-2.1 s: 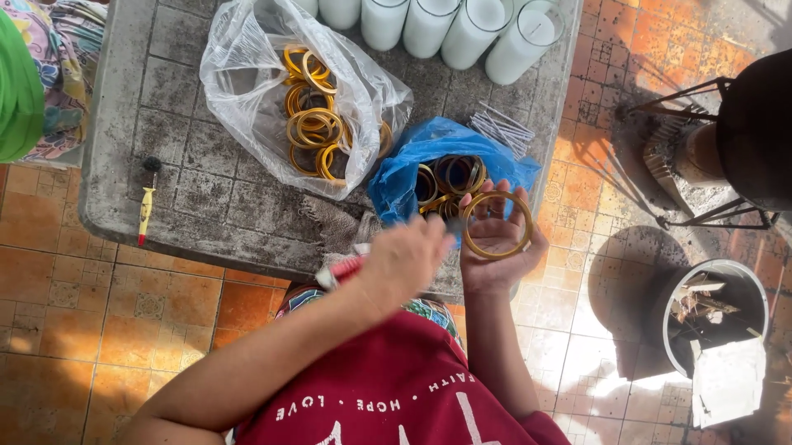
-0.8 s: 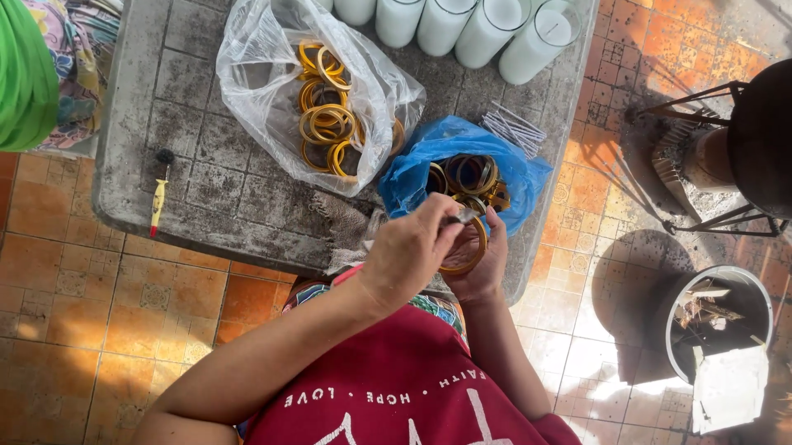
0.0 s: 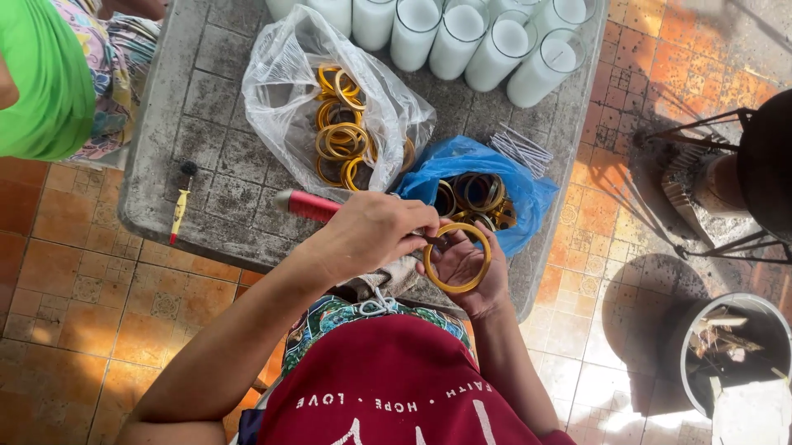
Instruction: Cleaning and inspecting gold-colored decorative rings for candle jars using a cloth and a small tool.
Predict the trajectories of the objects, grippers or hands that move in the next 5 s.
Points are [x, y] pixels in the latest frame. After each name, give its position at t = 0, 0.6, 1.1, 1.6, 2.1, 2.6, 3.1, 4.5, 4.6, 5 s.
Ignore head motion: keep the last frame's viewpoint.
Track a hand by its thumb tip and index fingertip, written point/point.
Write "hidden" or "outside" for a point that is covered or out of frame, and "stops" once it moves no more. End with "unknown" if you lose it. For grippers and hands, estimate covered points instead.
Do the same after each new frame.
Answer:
red utility knife: [324, 210] [337, 238] [308, 254] [338, 276] [322, 261] [337, 231] [326, 257] [336, 258] [337, 264] [337, 266]
gold ring: [457, 257] [438, 270] [465, 258] [462, 263] [453, 261] [440, 271] [447, 256] [450, 267] stops
left hand: [423, 240]/[429, 231] [440, 253]/[439, 232] [416, 207]/[402, 216] [455, 243]/[441, 245] [438, 227]/[421, 234] [421, 260]/[430, 239] [433, 225]/[413, 242] [446, 250]/[428, 255] [446, 258]/[429, 263] [445, 260]/[428, 267]
right hand: [482, 223]/[441, 221] [481, 233]/[424, 229] [456, 267]/[465, 214] [446, 261]/[454, 224] [439, 264]/[449, 229] [460, 283]/[429, 219] [424, 267]/[443, 221] [441, 283]/[443, 238] stops

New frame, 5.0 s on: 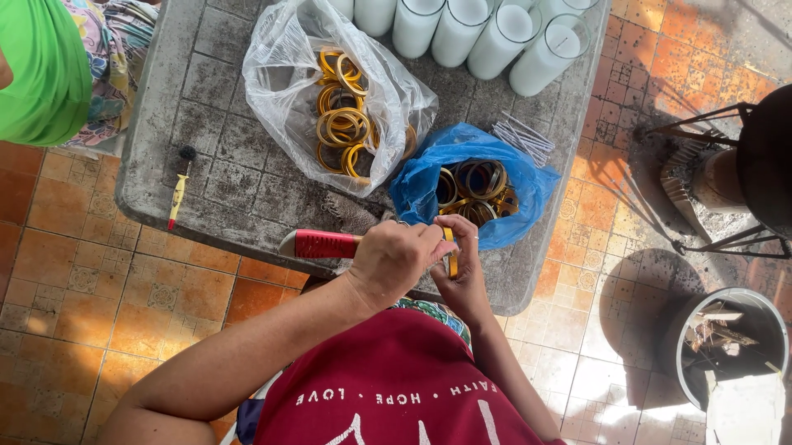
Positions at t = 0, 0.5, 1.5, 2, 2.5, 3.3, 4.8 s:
red utility knife: [337, 246] [334, 248] [351, 270] [338, 266] [335, 258] [351, 249] [343, 241]
gold ring: [449, 251] [452, 250] [456, 253] [458, 240] [450, 243] [454, 233] [457, 220]
left hand: [447, 240]/[429, 247] [459, 246]/[429, 224] [377, 176]/[376, 189] [450, 273]/[427, 259] [454, 258]/[424, 250] [459, 239]/[454, 224] [465, 258]/[434, 244]
right hand: [440, 267]/[441, 221] [434, 264]/[460, 214] [436, 264]/[456, 218] [438, 254]/[466, 201] [420, 253]/[452, 207] [434, 247]/[455, 195] [428, 247]/[456, 187]

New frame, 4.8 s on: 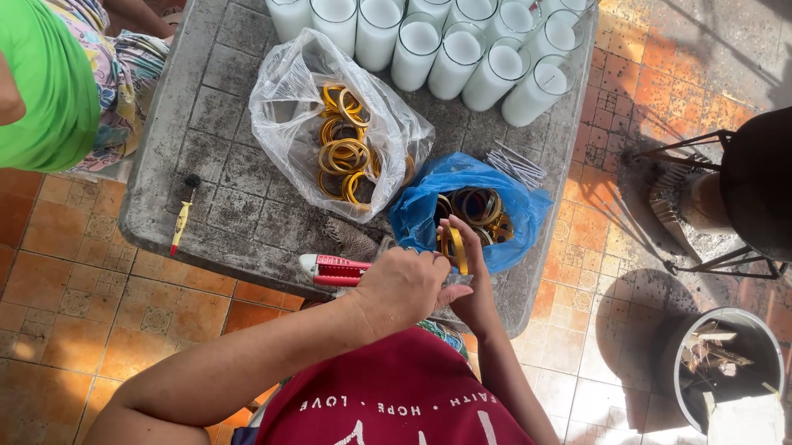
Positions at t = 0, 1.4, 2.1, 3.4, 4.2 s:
red utility knife: [346, 271] [336, 281] [333, 285] [331, 304] [332, 297]
gold ring: [455, 250] [450, 262] [450, 265] [454, 277] [446, 270]
left hand: [464, 287]/[434, 273] [445, 275]/[437, 278] [444, 280]/[434, 282] [453, 281]/[435, 284] [445, 283]/[430, 279]
right hand: [427, 275]/[454, 218] [436, 277]/[447, 227] [437, 275]/[447, 229] [429, 294]/[450, 236] [423, 286]/[442, 232]

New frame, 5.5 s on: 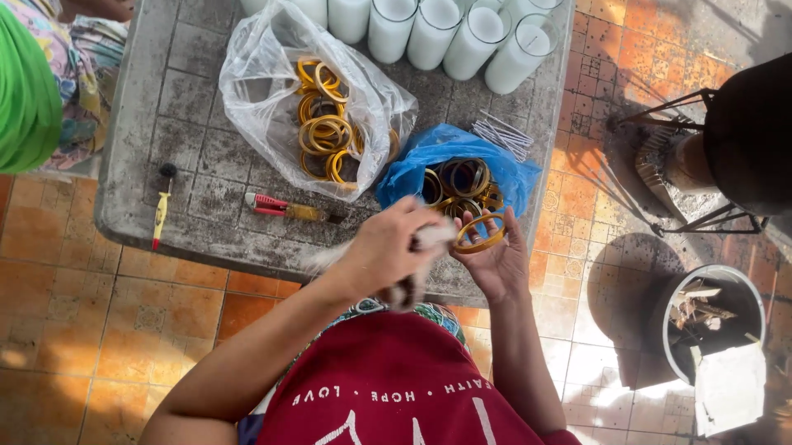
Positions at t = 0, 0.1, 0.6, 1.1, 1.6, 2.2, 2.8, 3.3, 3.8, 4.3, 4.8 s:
red utility knife: [292, 210] [292, 210] [292, 210] [292, 210] [292, 210] [292, 210] [292, 210] [292, 210] [292, 210] [292, 210] [322, 217]
gray cleaning cloth: [402, 262] [458, 209] [347, 200] [387, 185] [397, 204] [422, 255] [362, 214] [335, 286] [334, 241] [353, 231] [342, 224]
gold ring: [480, 232] [477, 234] [460, 243] [456, 254] [452, 250] [436, 285] [467, 227] [495, 211] [425, 260] [405, 252] [425, 232]
left hand: [438, 255]/[443, 226] [485, 263]/[504, 236] [431, 240]/[443, 212] [461, 237]/[480, 198] [407, 200]/[412, 179] [422, 247]/[455, 238] [405, 246]/[418, 247] [408, 282]/[405, 282] [385, 235]/[394, 231] [355, 230]/[372, 223] [321, 235]/[325, 211]
right hand: [513, 211]/[486, 214] [506, 211]/[477, 212] [495, 216]/[455, 206] [479, 220]/[430, 217] [468, 219]/[430, 223] [452, 233]/[419, 240] [489, 210]/[460, 195] [526, 198]/[497, 178] [440, 241]/[425, 219] [404, 263]/[391, 236] [426, 245]/[433, 209]

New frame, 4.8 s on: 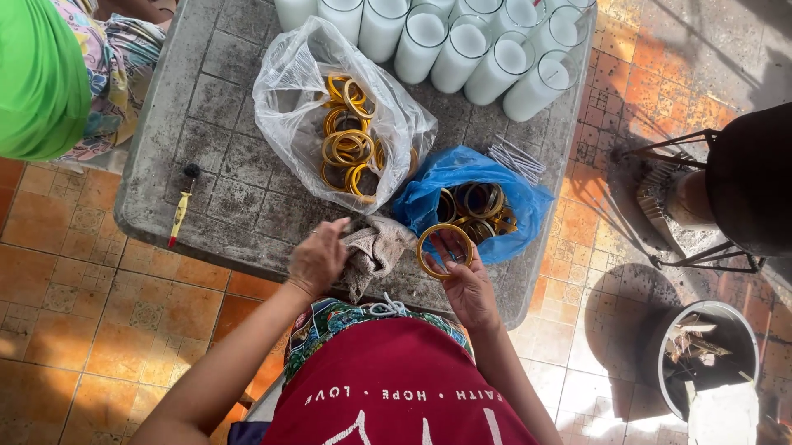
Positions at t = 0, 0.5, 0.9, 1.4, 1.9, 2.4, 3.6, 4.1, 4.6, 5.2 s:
red utility knife: [343, 229] [350, 292] [349, 285] [383, 245] [384, 234] [388, 249] [398, 237] [408, 237] [399, 228] [299, 222]
gray cleaning cloth: [375, 251] [375, 251] [375, 251] [375, 251] [375, 251] [375, 251] [375, 251] [375, 251] [375, 251] [389, 243]
gold ring: [445, 251] [439, 253] [443, 256] [402, 267] hidden hidden hidden hidden hidden hidden
gold ring: hidden hidden hidden hidden hidden [468, 207] [435, 202] [450, 212] [439, 207] [437, 223]
gold ring: hidden hidden hidden hidden hidden [471, 206] [480, 212] [472, 223] [455, 217] [438, 228]
left hand: [339, 246]/[345, 222] [438, 282]/[457, 254] [438, 268]/[455, 235] [394, 257]/[391, 240] [390, 249]/[390, 243] [390, 262]/[389, 247] [420, 204]/[418, 195] [437, 216]/[434, 214] [434, 218]/[424, 211] [388, 265]/[401, 245]
right hand: [445, 264]/[454, 229] [439, 266]/[452, 230] [443, 272]/[457, 237] [440, 254]/[423, 242] [452, 204]/[448, 195] [480, 199]/[487, 198] [492, 235]/[477, 214] [454, 247]/[443, 251] [463, 239]/[466, 205] [446, 239]/[444, 228]

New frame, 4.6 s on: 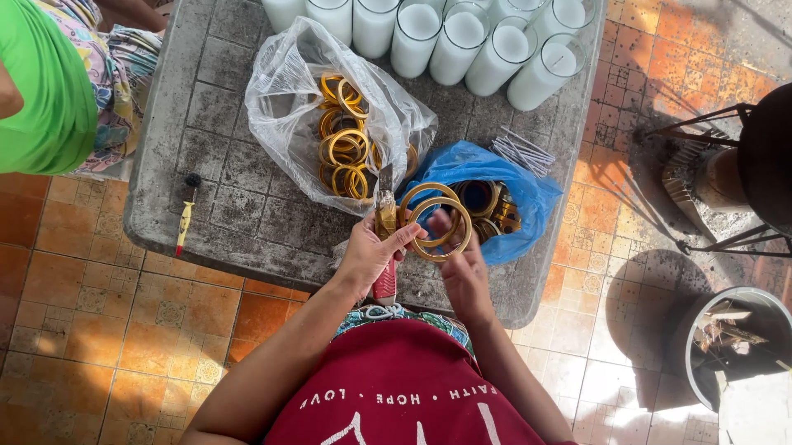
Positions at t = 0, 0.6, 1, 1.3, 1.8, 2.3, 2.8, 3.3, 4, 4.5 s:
red utility knife: [385, 241] [297, 228] [297, 228] [297, 228] [297, 228] [297, 228] [297, 228] [297, 228] [297, 228] [309, 235]
gray cleaning cloth: [346, 257] [386, 249] [414, 222] [409, 260] [372, 279] [388, 283] [440, 229] [444, 282] [426, 312] [386, 272]
gold ring: [429, 214] [434, 228] [440, 252] [424, 222] [306, 160] stops
gold ring: [439, 230] [430, 236] [435, 256] [419, 228] [304, 182] stops
gold ring: hidden hidden hidden hidden hidden [464, 222] [458, 258] [460, 234] [481, 254] [485, 252]
left hand: [422, 228]/[413, 219] [389, 268]/[401, 248] [421, 248]/[416, 221] [413, 282]/[425, 266] [354, 290]/[367, 267] [371, 288]/[384, 269] [424, 232]/[445, 214] [438, 283]/[463, 248] [420, 310]/[442, 315] [311, 246]/[316, 227]
right hand: [453, 249]/[458, 211] [441, 245]/[439, 232] [445, 259]/[440, 242] [430, 241]/[427, 233] [418, 181]/[424, 156] [468, 226]/[464, 219] [479, 245]/[480, 234] [482, 239]/[459, 221] [516, 243]/[473, 235] [515, 234]/[490, 228]

